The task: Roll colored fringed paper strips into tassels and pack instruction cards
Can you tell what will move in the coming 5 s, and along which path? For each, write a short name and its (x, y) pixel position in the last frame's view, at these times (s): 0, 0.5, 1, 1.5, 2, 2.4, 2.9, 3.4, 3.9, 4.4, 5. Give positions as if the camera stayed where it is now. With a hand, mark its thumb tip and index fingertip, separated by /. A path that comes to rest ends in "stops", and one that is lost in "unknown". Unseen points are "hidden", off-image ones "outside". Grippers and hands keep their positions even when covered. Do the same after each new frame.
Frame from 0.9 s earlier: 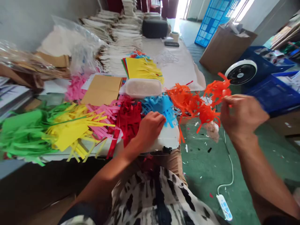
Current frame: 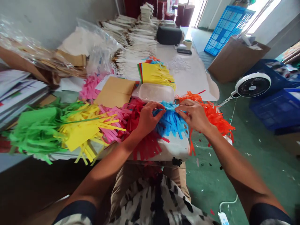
blue fringed paper strip: (169, 111) (171, 108) (248, 61) (224, 154) (203, 192) (186, 158) (183, 152) (183, 160) (180, 154) stops
left hand: (165, 111)/(165, 110) (166, 115)/(164, 112) (167, 115)/(162, 109) (221, 147)/(209, 146) (211, 180)/(199, 166) (179, 159)/(177, 139) (180, 169)/(184, 160) (176, 164)/(178, 164) (173, 152)/(168, 155) (170, 147)/(165, 148) (179, 170)/(185, 161)
right hand: (176, 112)/(174, 112) (179, 101)/(177, 101) (287, 50)/(279, 54) (250, 158)/(242, 150) (230, 181)/(225, 179) (190, 151)/(192, 148) (187, 176)/(187, 158) (191, 167)/(189, 163) (189, 154)/(192, 158) (188, 153)/(192, 157) (187, 153)/(191, 156)

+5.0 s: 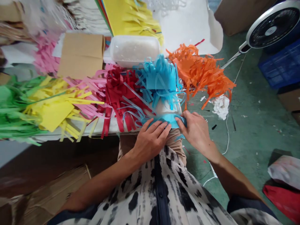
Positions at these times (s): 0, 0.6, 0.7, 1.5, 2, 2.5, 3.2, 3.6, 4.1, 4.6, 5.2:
blue fringed paper strip: (169, 119) (170, 119) (171, 118) (176, 119) (173, 120) (169, 119) (170, 120) (166, 120) (179, 122) (172, 127) (171, 130)
left hand: (167, 136)/(173, 126) (169, 136)/(176, 127) (169, 137)/(176, 127) (171, 129)/(174, 122) (167, 127)/(171, 123) (159, 117)/(157, 120) (162, 118)/(166, 114) (152, 120)/(158, 119) (172, 138)/(176, 124) (166, 136)/(170, 128) (164, 132)/(164, 131)
right hand: (176, 118)/(181, 121) (187, 130)/(180, 123) (185, 134)/(176, 127) (182, 128)/(180, 124) (180, 127)/(178, 125) (182, 120)/(184, 120) (181, 121)/(174, 116) (185, 125)/(175, 120) (192, 127)/(181, 124) (179, 134)/(173, 129) (178, 135)/(178, 132)

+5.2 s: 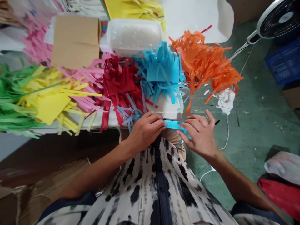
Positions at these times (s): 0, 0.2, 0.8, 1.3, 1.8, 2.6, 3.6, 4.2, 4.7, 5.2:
blue fringed paper strip: (172, 125) (172, 124) (170, 122) (170, 122) (173, 123) (172, 121) (169, 131) (166, 153) (168, 131) (154, 125)
left hand: (165, 126)/(165, 126) (168, 127)/(165, 125) (160, 119)/(156, 121) (154, 124)/(161, 125) (168, 122)/(167, 123) (164, 118)/(161, 119) (164, 135)/(168, 133) (185, 135)/(179, 134) (177, 114)/(169, 112) (166, 104)/(158, 103)
right hand: (180, 129)/(179, 126) (182, 127)/(179, 127) (181, 123)/(185, 125) (186, 129)/(177, 126) (179, 128)/(178, 125) (181, 121)/(183, 121) (174, 132)/(170, 130) (188, 125)/(184, 126) (174, 107)/(173, 100) (173, 115)/(167, 98)

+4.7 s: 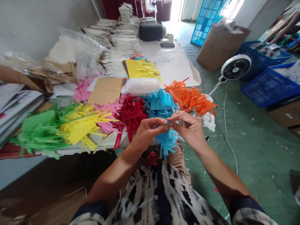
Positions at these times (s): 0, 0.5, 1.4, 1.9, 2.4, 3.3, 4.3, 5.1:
blue fringed paper strip: (167, 137) (158, 135) (127, 127) (125, 128) (129, 133) (118, 135) (124, 129) (132, 130)
left hand: (170, 126)/(166, 127) (164, 121)/(159, 121) (140, 115)/(140, 111) (136, 112)/(138, 113) (140, 115)/(142, 116) (129, 114)/(130, 115) (141, 126)/(141, 127) (146, 128)/(145, 131)
right hand: (169, 123)/(168, 119) (169, 129)/(165, 119) (146, 85)/(147, 85) (149, 86)/(149, 87) (142, 103)/(142, 100) (150, 104)/(147, 104) (142, 124)/(143, 121) (146, 130)/(148, 127)

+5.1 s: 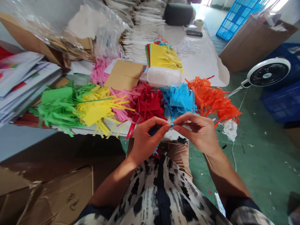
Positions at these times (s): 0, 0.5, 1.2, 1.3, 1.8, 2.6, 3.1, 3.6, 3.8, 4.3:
blue fringed paper strip: (164, 128) (163, 131) (166, 134) (166, 136) (175, 136) (220, 100) stops
left hand: (171, 126)/(168, 128) (178, 128)/(175, 131) (183, 133)/(180, 136) (181, 134)/(177, 141) (188, 131)/(185, 137) (172, 140)/(172, 139) (161, 73)/(166, 63) (171, 98)/(173, 96) (173, 101)/(175, 99) (173, 99)/(174, 95)
right hand: (172, 128)/(174, 125) (179, 129)/(180, 126) (182, 131)/(182, 133) (183, 131)/(183, 134) (195, 124)/(188, 124) (207, 110)/(203, 104) (177, 110)/(175, 109) (177, 100)/(179, 102) (178, 100)/(179, 102) (179, 98)/(181, 100)

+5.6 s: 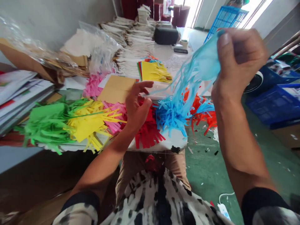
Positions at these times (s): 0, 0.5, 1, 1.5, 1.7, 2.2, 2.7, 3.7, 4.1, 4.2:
blue fringed paper strip: (204, 63) (181, 122) (190, 155) (174, 154) (174, 162) (190, 123) (177, 141) stops
left hand: (149, 98)/(154, 85) (183, 120)/(179, 114) (185, 147)/(188, 148) (175, 139)/(173, 140) (175, 145)/(171, 147) (179, 125)/(174, 122) (165, 149)/(170, 148) (168, 142)/(166, 140) (169, 140)/(167, 137) (169, 140)/(168, 134)
right hand: (211, 44)/(208, 46) (189, 114)/(187, 113) (195, 136)/(174, 117) (182, 146)/(181, 143) (185, 149)/(184, 149) (205, 124)/(204, 119) (186, 150)/(181, 150) (184, 142)/(185, 143) stops

